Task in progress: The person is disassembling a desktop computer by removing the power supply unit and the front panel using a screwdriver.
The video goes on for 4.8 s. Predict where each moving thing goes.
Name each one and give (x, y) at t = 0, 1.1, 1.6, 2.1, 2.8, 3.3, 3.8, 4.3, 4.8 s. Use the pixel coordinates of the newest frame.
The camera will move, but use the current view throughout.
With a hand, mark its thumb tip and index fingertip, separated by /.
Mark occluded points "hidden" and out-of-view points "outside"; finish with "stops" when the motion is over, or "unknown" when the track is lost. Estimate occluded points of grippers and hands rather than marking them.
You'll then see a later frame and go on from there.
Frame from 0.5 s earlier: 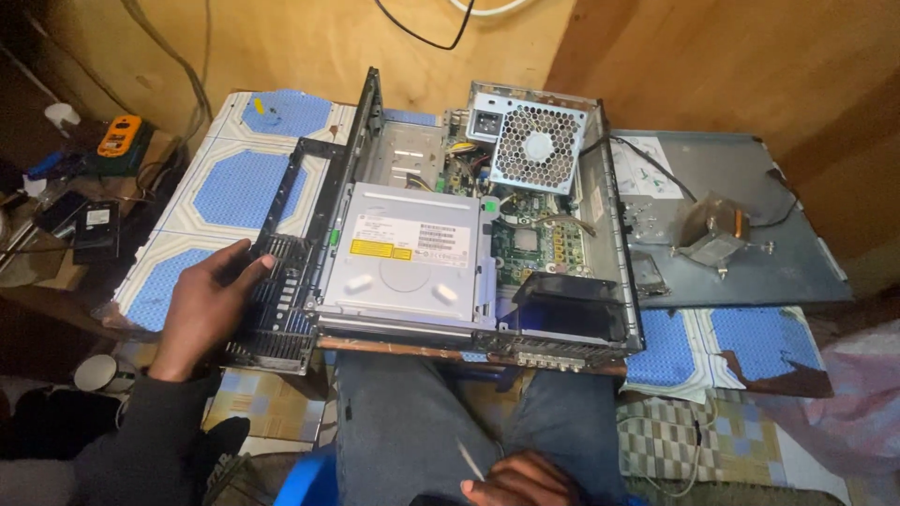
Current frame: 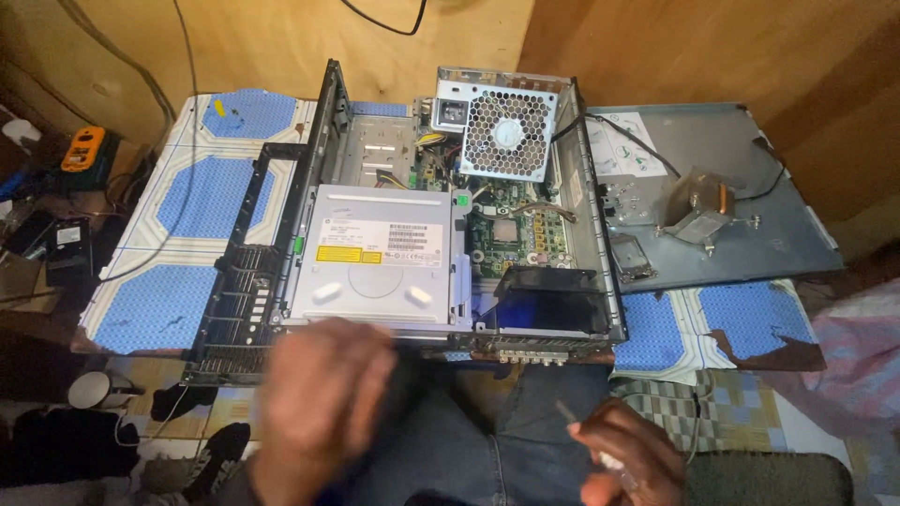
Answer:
clear-handled screwdriver: (598, 447) (700, 370) (663, 388) (662, 388) (695, 358) (684, 358) (679, 349) (707, 366) (726, 384)
left hand: (383, 358)/(381, 336) (514, 409)/(505, 388) (497, 362)/(526, 373) (502, 360)/(523, 372) (494, 385)/(485, 372) (462, 361)/(441, 313) (476, 360)/(432, 305) (518, 451)/(519, 426) (493, 418)/(492, 394)
right hand: (587, 475)/(581, 432) (594, 368)/(645, 357) (551, 373)/(608, 359) (552, 364)/(605, 359) (617, 361)/(672, 336) (620, 352)/(662, 330) (640, 351)/(659, 322) (638, 366)/(667, 352) (682, 406)/(664, 383)

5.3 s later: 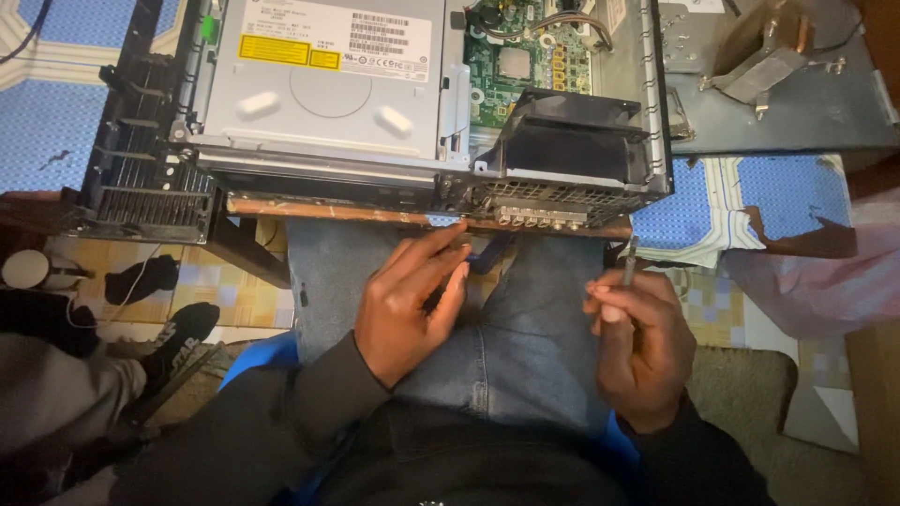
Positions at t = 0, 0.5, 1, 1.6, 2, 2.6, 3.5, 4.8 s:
clear-handled screwdriver: (629, 274) (665, 278) (663, 218) (659, 144) (656, 193) (652, 261) (632, 262) (606, 268)
left hand: (464, 269)/(465, 245) (465, 277)/(466, 254) (493, 248)/(501, 219) (512, 183)/(496, 154) (523, 187)/(507, 158) (540, 229)/(546, 95) (549, 238)/(538, 124) (611, 259)/(630, 261)
right hand: (611, 301)/(608, 286) (636, 276)/(667, 249) (656, 176)/(654, 130) (665, 140)/(623, 90) (672, 121)/(668, 82) (587, 253)/(682, 189) (577, 247)/(673, 196) (599, 304)/(598, 271)

